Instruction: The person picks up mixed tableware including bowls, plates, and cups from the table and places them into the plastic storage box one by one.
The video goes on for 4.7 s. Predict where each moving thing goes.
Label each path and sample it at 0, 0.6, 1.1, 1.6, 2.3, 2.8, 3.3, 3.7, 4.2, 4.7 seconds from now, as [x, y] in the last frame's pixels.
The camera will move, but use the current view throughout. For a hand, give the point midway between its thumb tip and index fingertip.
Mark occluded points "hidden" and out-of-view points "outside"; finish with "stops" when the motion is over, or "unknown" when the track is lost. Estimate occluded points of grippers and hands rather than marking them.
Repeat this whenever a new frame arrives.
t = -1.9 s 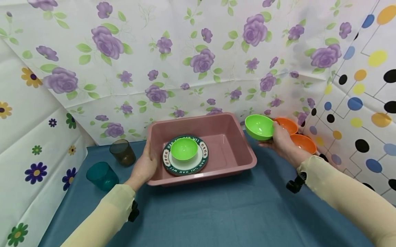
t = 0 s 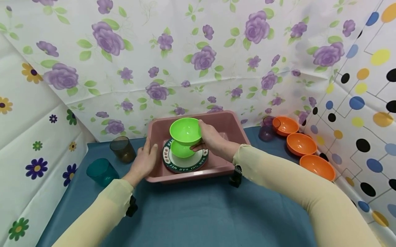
green plastic bowl: [186, 131] [185, 132] [186, 134] [187, 134] [179, 136] [181, 136] [178, 132] [182, 135] [185, 139] [182, 141]
left hand: [150, 138] [169, 128] [176, 128] [175, 128] [169, 131] [171, 131] [167, 127] [170, 127] [172, 134] [168, 137]
right hand: [192, 126] [192, 126] [191, 128] [194, 128] [236, 129] [238, 135] stops

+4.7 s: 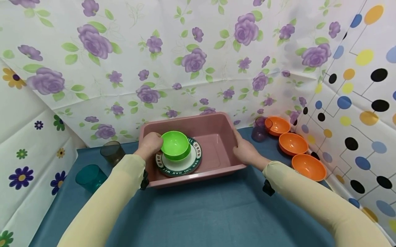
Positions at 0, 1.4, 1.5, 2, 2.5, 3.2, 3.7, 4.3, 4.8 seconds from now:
right hand: [231, 136] [231, 137] [231, 136] [232, 136] [232, 136] [231, 136] [231, 135] [263, 138] [303, 146]

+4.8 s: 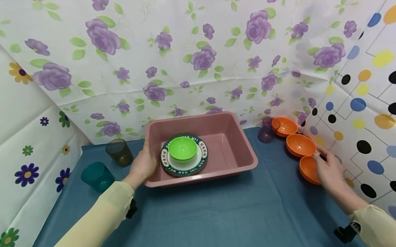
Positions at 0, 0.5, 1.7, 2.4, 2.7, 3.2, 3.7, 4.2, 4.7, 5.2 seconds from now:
orange plastic bowl: [311, 170] [311, 170] [316, 171] [317, 171] [317, 170] [316, 167] [303, 152] [289, 135] [270, 126] [237, 125]
right hand: [312, 147] [329, 166] [325, 171] [328, 173] [326, 173] [322, 164] unknown

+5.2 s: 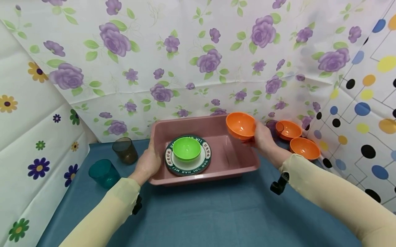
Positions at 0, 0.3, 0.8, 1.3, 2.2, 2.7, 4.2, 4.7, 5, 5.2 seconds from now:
orange plastic bowl: [241, 126] [223, 128] [204, 129] [198, 132] [195, 134] [189, 135] [183, 136] [185, 141] [185, 143] [186, 145]
left hand: [156, 140] [157, 140] [157, 139] [160, 133] [185, 127] [177, 128] [172, 129] [173, 133] [172, 138] [173, 140]
right hand: [250, 122] [232, 122] [211, 123] [205, 125] [203, 126] [227, 126] [239, 135] stops

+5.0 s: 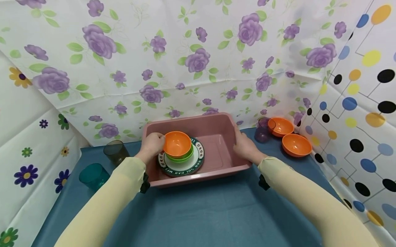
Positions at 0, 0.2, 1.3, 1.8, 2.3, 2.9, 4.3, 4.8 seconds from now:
left hand: [164, 139] [165, 141] [164, 140] [154, 134] [146, 141] stops
right hand: [231, 133] [231, 133] [231, 133] [230, 133] [231, 133] [231, 133] [253, 136] [280, 154]

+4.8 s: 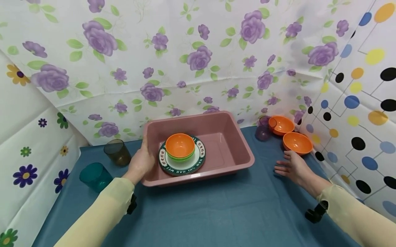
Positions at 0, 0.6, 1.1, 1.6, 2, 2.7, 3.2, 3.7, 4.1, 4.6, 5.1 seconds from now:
orange plastic bowl: [298, 143] [298, 143] [298, 143] [297, 144] [297, 144] [298, 144] [298, 144] [300, 142] [299, 139] [291, 133] [273, 126]
right hand: [281, 152] [308, 151] [306, 149] [306, 146] [304, 146] [304, 148] [304, 148] [305, 143] [304, 139] [298, 130] [279, 120]

